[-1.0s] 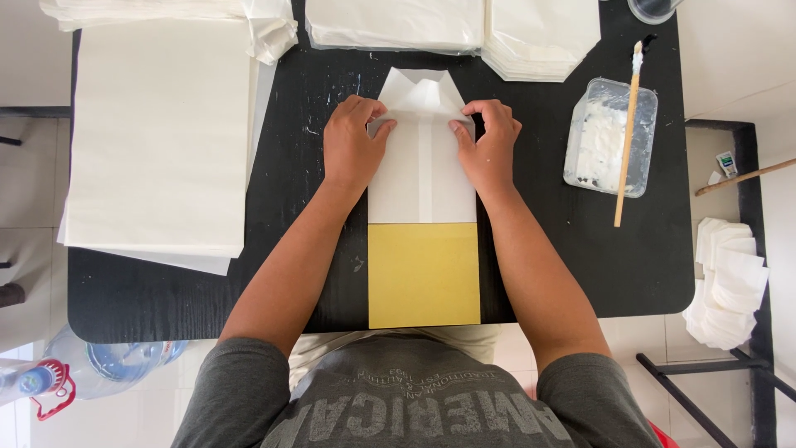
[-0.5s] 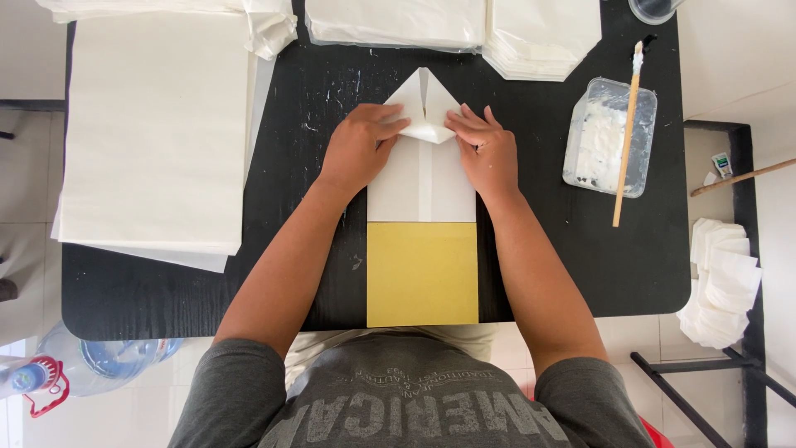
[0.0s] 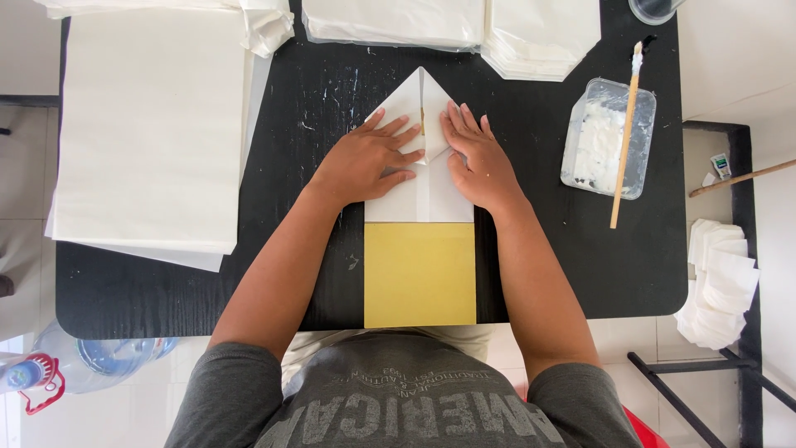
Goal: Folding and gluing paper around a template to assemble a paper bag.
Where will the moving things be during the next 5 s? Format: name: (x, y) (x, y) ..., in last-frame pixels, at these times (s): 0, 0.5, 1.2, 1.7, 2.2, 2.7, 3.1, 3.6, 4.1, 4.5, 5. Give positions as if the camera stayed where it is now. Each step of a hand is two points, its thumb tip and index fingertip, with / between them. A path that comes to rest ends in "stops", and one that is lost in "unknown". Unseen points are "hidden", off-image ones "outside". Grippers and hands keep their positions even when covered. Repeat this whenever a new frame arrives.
left hand: (415, 173)/(424, 155) (436, 161)/(434, 151) (428, 200)/(424, 155) (427, 214)/(420, 167) (430, 206)/(420, 163) (433, 206)/(423, 161) (427, 201)/(423, 168) (422, 193)/(420, 170) (425, 169)/(419, 167) stops
right hand: (456, 153)/(439, 116) (455, 151)/(439, 114) (441, 141)/(443, 110) (427, 148)/(443, 108) (426, 147)/(445, 106) (420, 151)/(445, 106) (416, 157)/(444, 106) (438, 139)/(443, 107) stops

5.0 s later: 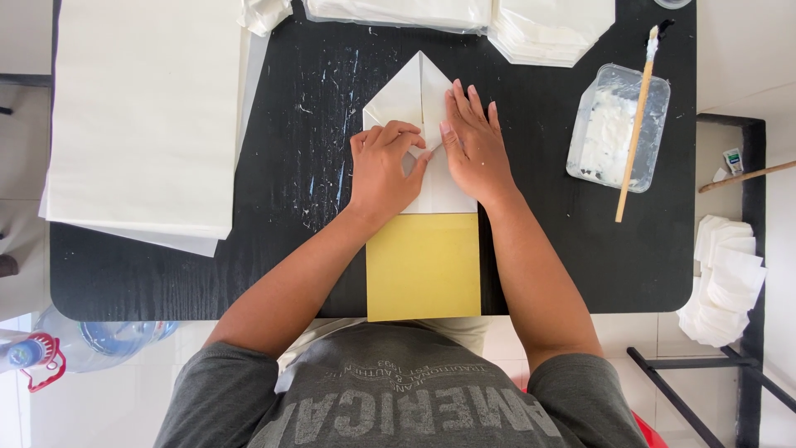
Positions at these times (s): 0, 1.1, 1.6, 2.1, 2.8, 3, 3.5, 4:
left hand: (428, 155)/(421, 153) (421, 170)/(417, 149) (420, 183)/(419, 159) (415, 189)/(418, 161) (397, 181)/(416, 164) (400, 169)/(409, 170) (438, 159)/(454, 75) (431, 176)/(452, 73)
right hand: (441, 123)/(444, 93) (441, 125)/(446, 91) (430, 139)/(446, 90) (429, 146)/(445, 91) (418, 153)/(446, 91) (416, 155)/(447, 91) (419, 165)/(454, 90) (437, 136)/(475, 77)

